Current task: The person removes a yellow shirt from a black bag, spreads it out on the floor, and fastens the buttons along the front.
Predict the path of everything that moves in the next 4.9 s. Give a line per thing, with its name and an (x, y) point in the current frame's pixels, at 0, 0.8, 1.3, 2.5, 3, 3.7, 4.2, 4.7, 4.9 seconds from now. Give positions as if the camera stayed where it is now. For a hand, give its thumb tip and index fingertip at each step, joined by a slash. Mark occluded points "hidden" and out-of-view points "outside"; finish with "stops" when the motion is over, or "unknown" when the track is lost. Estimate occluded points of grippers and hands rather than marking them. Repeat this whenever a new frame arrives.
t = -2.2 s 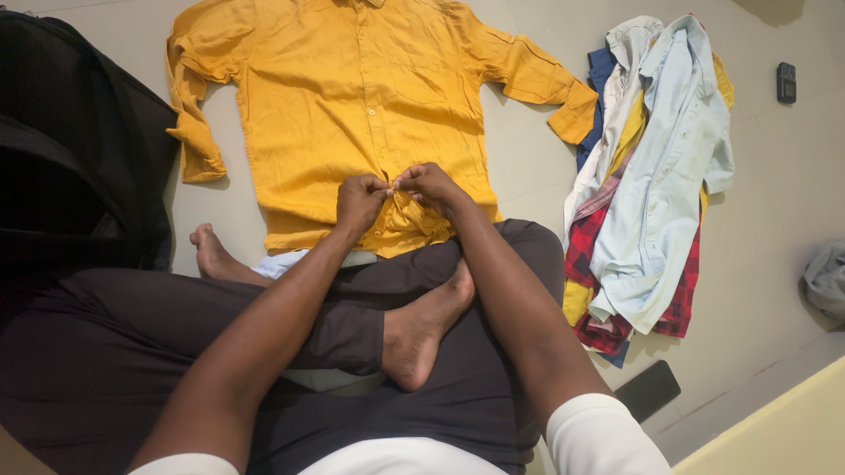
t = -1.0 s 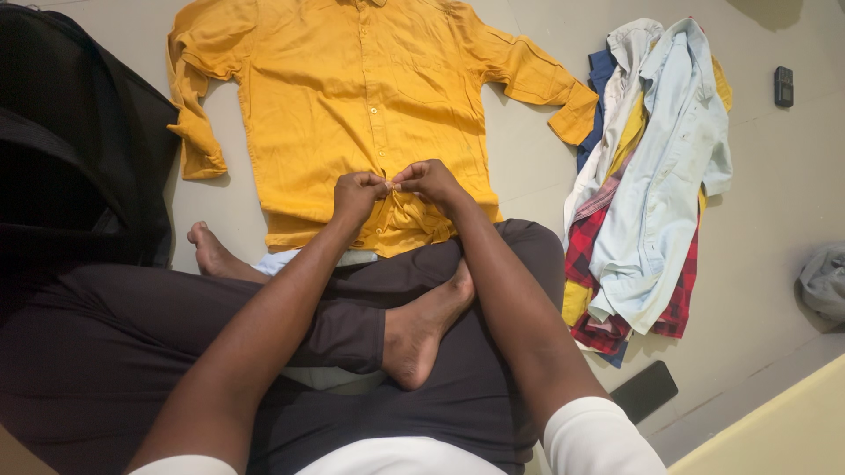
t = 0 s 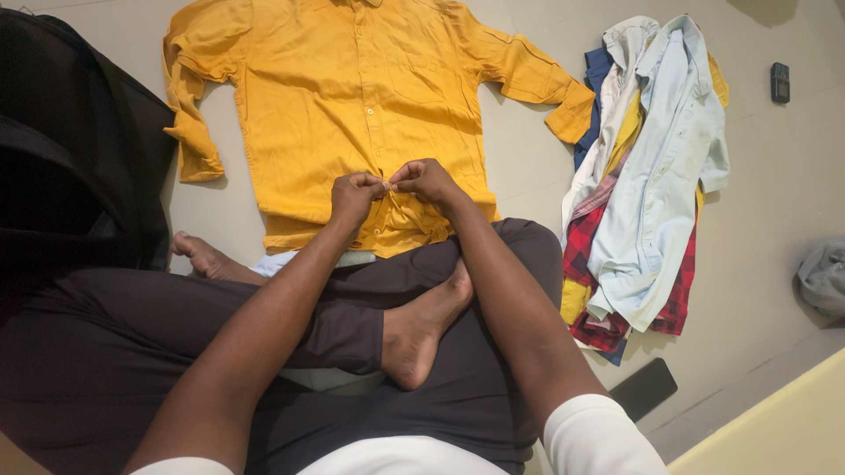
left hand: (386, 184)/(385, 188) (386, 183)/(384, 187) (387, 184)/(385, 188) (393, 190)/(386, 181) (395, 190)/(386, 182) (389, 183)/(385, 175) (383, 203)/(363, 221) (391, 211)/(348, 147) (387, 224)/(352, 162)
right hand: (394, 188)/(393, 183) (395, 187)/(399, 177) (396, 188)/(406, 177) (391, 183)/(401, 178) (391, 182)/(400, 179) (394, 183)/(402, 172) (409, 231)/(406, 217) (409, 200)/(432, 141) (416, 215)/(437, 149)

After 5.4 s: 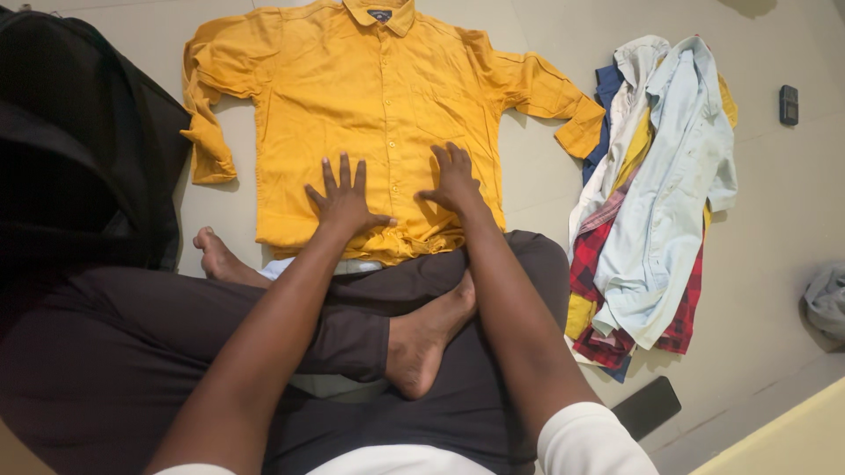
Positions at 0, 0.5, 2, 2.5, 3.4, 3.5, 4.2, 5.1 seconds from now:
left hand: (395, 225)/(359, 160) (390, 227)/(359, 169) (383, 191)/(388, 186) (386, 197)/(388, 177) (385, 186)/(382, 182) (386, 186)/(383, 182) stops
right hand: (418, 197)/(436, 148) (420, 202)/(438, 164) (390, 215)/(405, 190) (403, 192)/(400, 185) (396, 185)/(399, 182) (395, 185)/(399, 182) (396, 183)/(398, 179) (396, 185)/(400, 189)

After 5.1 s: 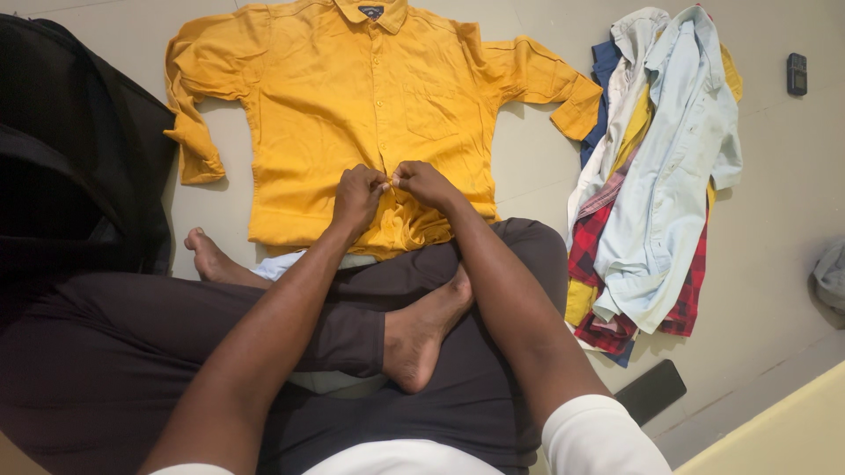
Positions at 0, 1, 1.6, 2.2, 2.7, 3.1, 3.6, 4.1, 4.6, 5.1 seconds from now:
yellow button-up shirt: (376, 136) (375, 136) (375, 137) (375, 137) (375, 138) (376, 138) (375, 137) (376, 139) (374, 145) (377, 163)
left hand: (389, 185)/(382, 181) (387, 185)/(387, 184) (387, 186)/(388, 185) (386, 179)/(387, 184) (386, 181)/(388, 185) (378, 168)/(381, 175) (367, 173)/(360, 166) (356, 201)/(349, 169) (373, 175)/(347, 152) (370, 233)/(329, 180)
right hand: (394, 181)/(399, 185) (396, 182)/(397, 183) (396, 183)/(398, 183) (396, 183)/(399, 172) (396, 186)/(403, 173) (401, 181)/(405, 174) (405, 190)/(403, 173) (413, 218)/(411, 183) (416, 152)/(432, 141) (426, 215)/(441, 170)

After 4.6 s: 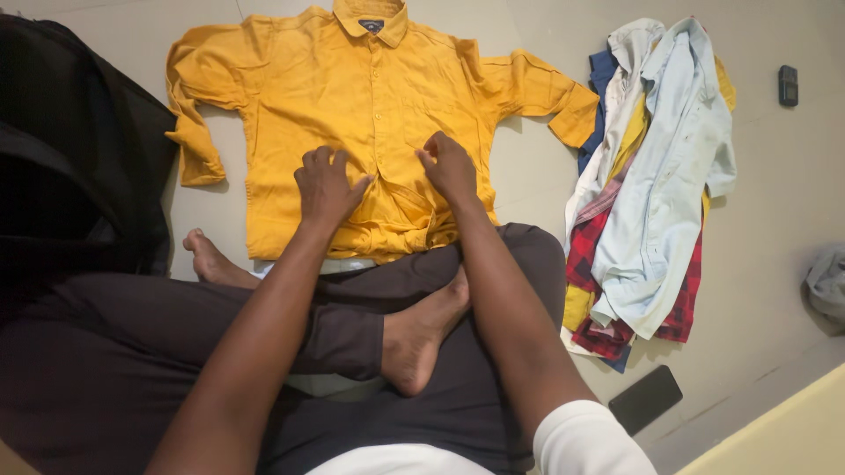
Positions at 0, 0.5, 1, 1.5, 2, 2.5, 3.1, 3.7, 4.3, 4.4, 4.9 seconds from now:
yellow button-up shirt: (374, 149) (376, 167) (375, 162) stops
left hand: (373, 180)/(346, 156) (369, 237)/(328, 184) (374, 218)/(328, 154) (366, 192)/(356, 178) (383, 200)/(373, 190) (380, 198)/(379, 191) (384, 186)/(380, 187) stops
right hand: (415, 157)/(431, 146) (425, 219)/(440, 174) (404, 220)/(416, 153) (393, 189)/(400, 181) (385, 221)/(397, 208) (388, 200)/(395, 193) (396, 185)/(395, 182) (395, 187)/(389, 182) (392, 187)/(396, 187) stops

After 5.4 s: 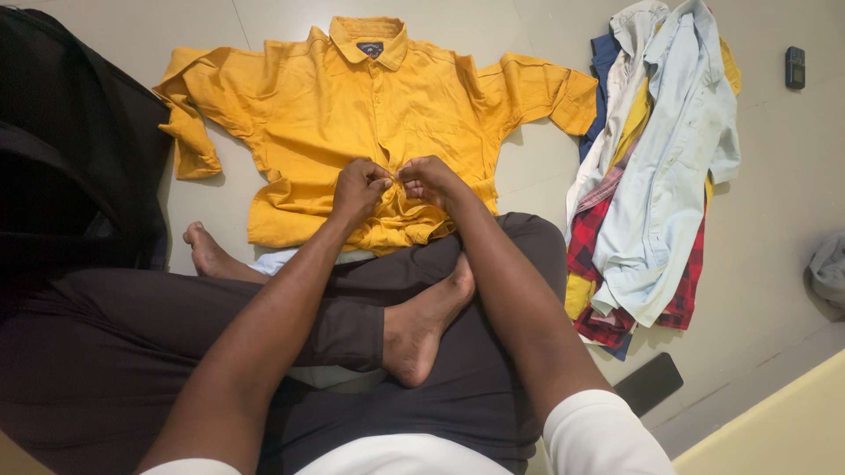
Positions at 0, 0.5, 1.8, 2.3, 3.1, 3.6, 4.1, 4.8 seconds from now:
left hand: (390, 180)/(384, 180) (391, 181)/(385, 181) (385, 176)/(385, 179) (387, 175)/(386, 181) (352, 162)/(348, 148) (371, 173)/(358, 174) (377, 211)/(330, 149) (377, 205)/(325, 140)
right hand: (398, 176)/(404, 175) (398, 175)/(404, 176) (395, 179)/(403, 168) (399, 178)/(408, 167) (409, 165)/(410, 158) (403, 195)/(402, 183) (411, 207)/(436, 145) (411, 201)/(443, 135)

